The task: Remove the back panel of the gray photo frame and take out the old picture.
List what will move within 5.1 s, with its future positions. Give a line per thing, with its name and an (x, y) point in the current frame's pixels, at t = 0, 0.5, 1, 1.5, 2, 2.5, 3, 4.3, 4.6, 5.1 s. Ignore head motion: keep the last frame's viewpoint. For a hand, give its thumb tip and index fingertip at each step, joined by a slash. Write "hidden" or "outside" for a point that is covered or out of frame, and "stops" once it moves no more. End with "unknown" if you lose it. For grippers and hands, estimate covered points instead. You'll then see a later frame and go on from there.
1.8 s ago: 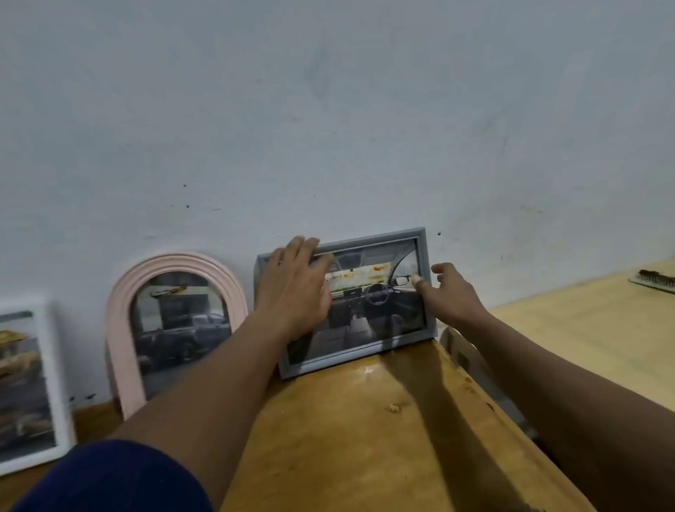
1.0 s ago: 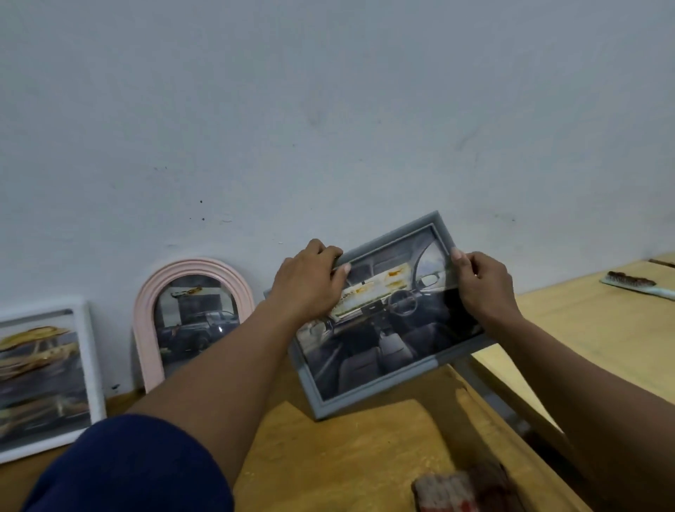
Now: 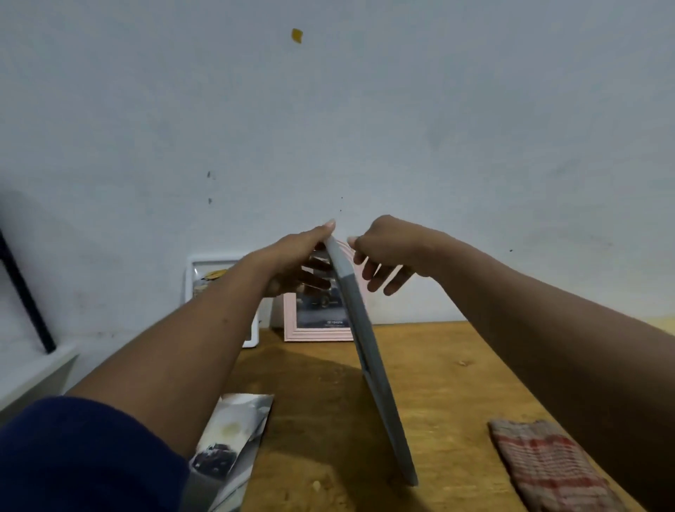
gray photo frame: (369, 354) (344, 448) (384, 420) (376, 414) (383, 412) (383, 412) (372, 425) (359, 389) stops
brown back panel: hidden (356, 403) (382, 415) (373, 412) (388, 408) (388, 408) (395, 403) (379, 345) (460, 463) outside
old picture, purple car advert with car interior on reverse: (358, 360) (261, 399) (302, 455) (301, 452) (376, 386) stops
left hand: (335, 225)/(334, 257) (279, 329)/(292, 318) (302, 377)/(302, 363) (322, 370)/(311, 356) (295, 384)/(295, 367) (292, 382)/(291, 368) (288, 375)/(296, 370) (291, 368)/(287, 356) (266, 369)/(262, 352) (301, 408)/(301, 382)
right hand: (351, 242)/(359, 266) (388, 357)/(400, 352) (417, 368)/(434, 358) (405, 367)/(417, 360) (305, 432)/(318, 400) (302, 432)/(314, 411) (305, 403)/(313, 406) (328, 311)/(331, 290) (293, 500)/(281, 473) outside

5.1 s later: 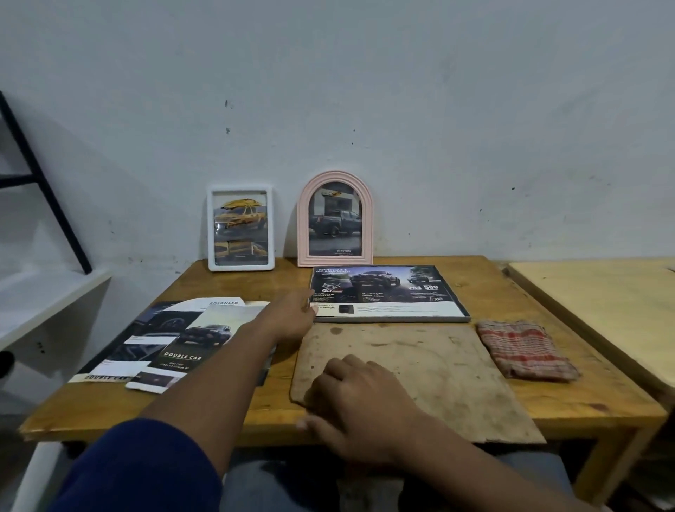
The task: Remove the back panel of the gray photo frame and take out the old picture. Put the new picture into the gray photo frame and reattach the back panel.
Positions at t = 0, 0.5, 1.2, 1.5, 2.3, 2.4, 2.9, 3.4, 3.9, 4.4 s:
brown back panel: (411, 378) (396, 391) stops
old picture, purple car advert with car interior on reverse: (385, 292) (385, 292) (362, 286) (351, 277) (500, 282) (493, 286) (497, 283) (454, 279) stops
new picture, gray Hilux pickup advert: hidden hidden hidden hidden hidden hidden hidden hidden (257, 377) (250, 343)
left hand: (317, 306)/(316, 290) (337, 299)/(330, 282) (321, 296)/(310, 278) (316, 290)/(309, 276) (466, 307)/(453, 304) (464, 305)/(451, 304) (441, 292)/(436, 291) (301, 282)/(297, 270) (207, 327)/(196, 312) (214, 324)/(195, 310)
right hand: (302, 418)/(319, 392) (401, 294)/(416, 287) (406, 299)/(423, 291) (396, 278)/(395, 257) (531, 279)/(545, 255) (507, 292)/(516, 272) (467, 294)/(470, 285) (331, 281)/(331, 270) (255, 324)/(249, 299) (245, 303)/(238, 280)

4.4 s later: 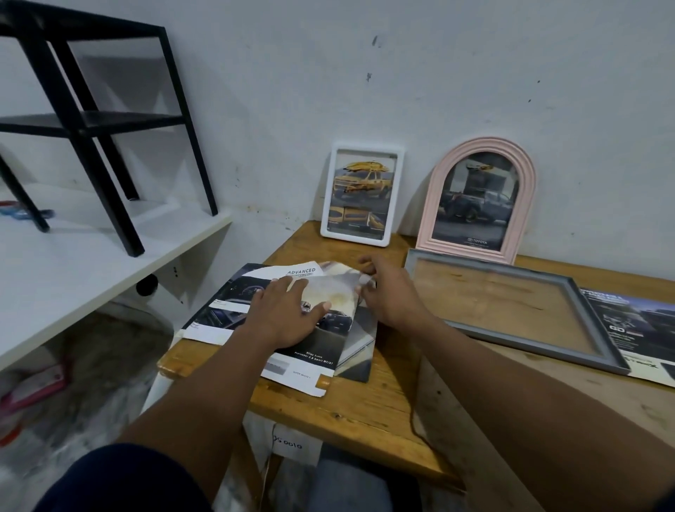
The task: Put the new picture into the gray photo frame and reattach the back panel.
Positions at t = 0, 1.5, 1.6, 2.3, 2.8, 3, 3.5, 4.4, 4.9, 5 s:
brown back panel: (538, 443) (538, 443) (538, 443) (538, 443) (538, 443) (538, 443) (538, 443) (524, 427) (536, 433) (531, 405)
new picture, gray Hilux pickup advert: (361, 333) (484, 306) (483, 306) (486, 303) (476, 302) (476, 301) (475, 300) (479, 276) stops
left hand: (325, 301)/(306, 279) (460, 298)/(443, 289) (460, 298)/(441, 288) (453, 294)/(441, 278) (436, 293)/(426, 284) (434, 288)/(423, 281) (445, 298)/(430, 272) (490, 330)/(470, 289) (483, 324)/(461, 284) (483, 301)/(456, 262)
right hand: (361, 286)/(357, 259) (549, 302)/(559, 297) (552, 302)/(565, 294) (565, 302)/(573, 305) (538, 309)/(545, 302) (523, 302)/(531, 291) (517, 308)/(522, 291) (615, 378)/(635, 368) (615, 364)/(647, 360) (614, 331)/(652, 331)

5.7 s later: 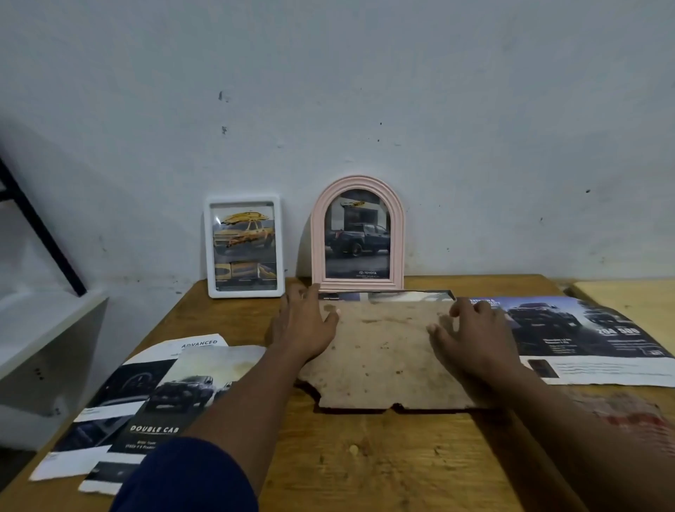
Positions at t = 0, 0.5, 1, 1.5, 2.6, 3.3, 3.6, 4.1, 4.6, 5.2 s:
gray photo frame: (385, 343) (385, 343) (385, 343) (385, 343) (385, 343) (385, 343) (385, 343) (370, 343) (386, 331) (397, 272)
brown back panel: (388, 354) (385, 353) (384, 350) (369, 354) (369, 342) (368, 341) (379, 343) (370, 337) (383, 324) hidden
new picture, gray Hilux pickup advert: (385, 297) (385, 297) (385, 297) (385, 297) hidden hidden hidden hidden hidden (393, 269)
left hand: (338, 307)/(319, 284) (315, 332)/(305, 314) (315, 325)/(303, 308) (301, 331)/(286, 314) (319, 339)/(302, 321) (337, 356)/(312, 324) (350, 349)/(324, 322) (353, 354)/(319, 315) (356, 344)/(322, 312) (369, 160)/(399, 205)
right hand: (432, 325)/(452, 312) (434, 319)/(459, 313) (424, 354)/(457, 341) (423, 408)/(441, 337) (411, 389)/(437, 343) (419, 345)/(426, 331) (418, 341)/(424, 318) (411, 330)/(434, 302) (458, 299)/(470, 286) (428, 109)/(424, 115)

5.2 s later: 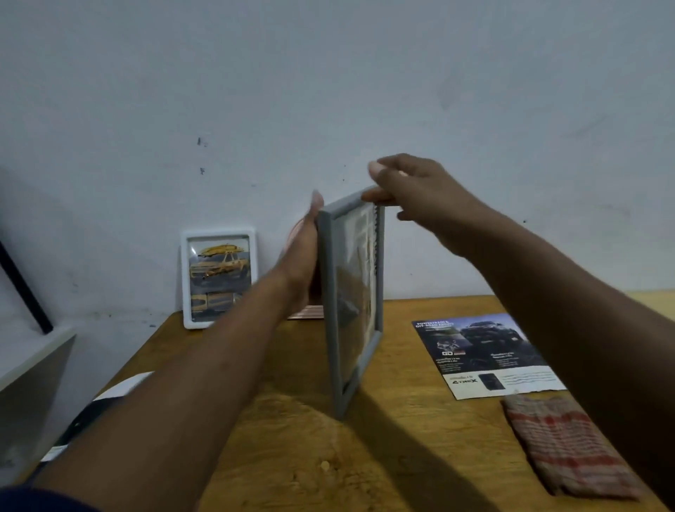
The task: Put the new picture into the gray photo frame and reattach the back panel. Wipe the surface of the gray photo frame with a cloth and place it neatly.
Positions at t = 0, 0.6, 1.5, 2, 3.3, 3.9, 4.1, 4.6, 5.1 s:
gray photo frame: (353, 296) (332, 341) (346, 377) stops
new picture, gray Hilux pickup advert: (356, 293) (332, 335) (346, 374) stops
red checked cloth: (567, 445) (567, 445) (567, 445) (578, 448) (367, 334) (315, 355) (303, 352) (346, 352) (391, 354)
left hand: (331, 203)/(359, 238) (246, 300)/(253, 284) (311, 395)/(292, 362) (442, 413)/(422, 366) (284, 354)/(274, 328) (276, 362)/(271, 337) stops
right hand: (374, 164)/(374, 166) (379, 351)/(390, 336) (398, 380)/(405, 355) (470, 389)/(470, 362) (359, 307)/(359, 314) (295, 358)/(288, 342) (280, 355)/(276, 341) (332, 352)/(329, 330) (369, 348)/(383, 326)

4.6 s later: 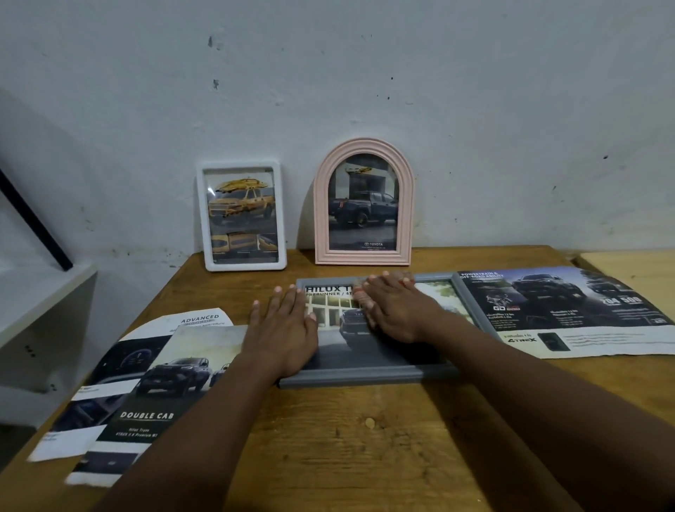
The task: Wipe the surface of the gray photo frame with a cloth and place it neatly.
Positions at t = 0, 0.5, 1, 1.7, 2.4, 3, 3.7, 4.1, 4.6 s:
red checked cloth: (392, 304) (441, 307) (337, 321) (420, 331) (467, 349) (403, 369) (492, 286) (500, 338) (397, 384)
left hand: (311, 311)/(301, 285) (310, 310)/(301, 285) (299, 292)/(298, 286) (317, 303)/(308, 286) (319, 301)/(308, 286) (315, 301)/(304, 287) (414, 332)/(394, 292) (418, 340)/(402, 309) (385, 289)/(375, 286)
right hand: (369, 302)/(364, 278) (410, 299)/(424, 276) (301, 325)/(305, 294) (363, 339)/(387, 306) (426, 361)/(438, 324) (383, 378)/(363, 366) (481, 245)/(473, 261) (474, 336)/(463, 314) (408, 368)/(391, 341)

